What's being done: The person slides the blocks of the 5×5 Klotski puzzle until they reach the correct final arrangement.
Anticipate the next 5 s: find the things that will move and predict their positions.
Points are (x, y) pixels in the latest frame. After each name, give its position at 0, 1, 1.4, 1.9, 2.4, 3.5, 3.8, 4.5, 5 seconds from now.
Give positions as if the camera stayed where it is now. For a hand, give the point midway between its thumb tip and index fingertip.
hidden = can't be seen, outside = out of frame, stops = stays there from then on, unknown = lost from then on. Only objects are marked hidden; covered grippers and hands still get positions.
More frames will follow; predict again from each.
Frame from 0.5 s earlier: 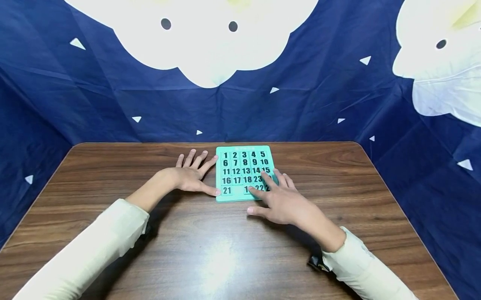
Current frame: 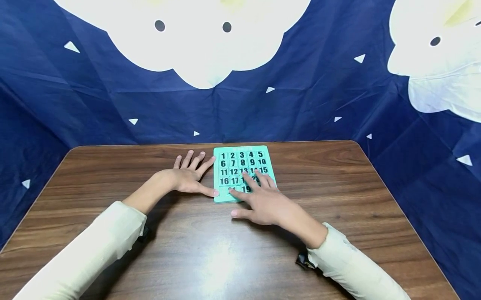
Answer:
mint tile number 17: (234, 181) (235, 181) (225, 182) stops
mint tile number 18: (245, 180) (245, 180) (243, 180) (239, 181) (230, 179) stops
mint tile number 22: (257, 188) (257, 188) (257, 188) (257, 188) (257, 188) (257, 188) (256, 188) (246, 189) (246, 189)
mint tile number 24: (266, 188) (266, 188) (266, 188) (266, 188) (266, 188) (266, 188) (266, 188) (266, 188) (256, 189)
right hand: (222, 202) (226, 199) (216, 196) (229, 193) (237, 201) (259, 197) (253, 200) (251, 197) (247, 197)

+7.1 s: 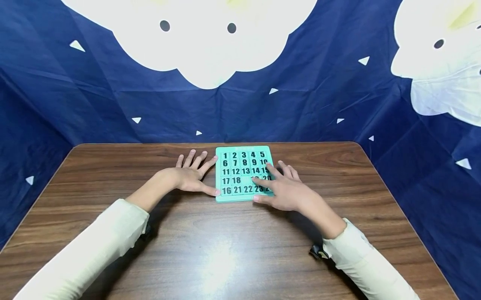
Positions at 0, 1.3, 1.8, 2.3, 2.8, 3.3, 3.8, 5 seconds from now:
mint tile number 21: (238, 190) (238, 190) (238, 190) (238, 190) (231, 192) (227, 191) stops
mint tile number 17: (226, 181) (227, 181) (237, 181) stops
mint tile number 22: (248, 189) (248, 189) (248, 189) (248, 189) (248, 189) (249, 190) (238, 190) (237, 190)
right hand: (245, 189) (222, 191) (224, 197) unknown

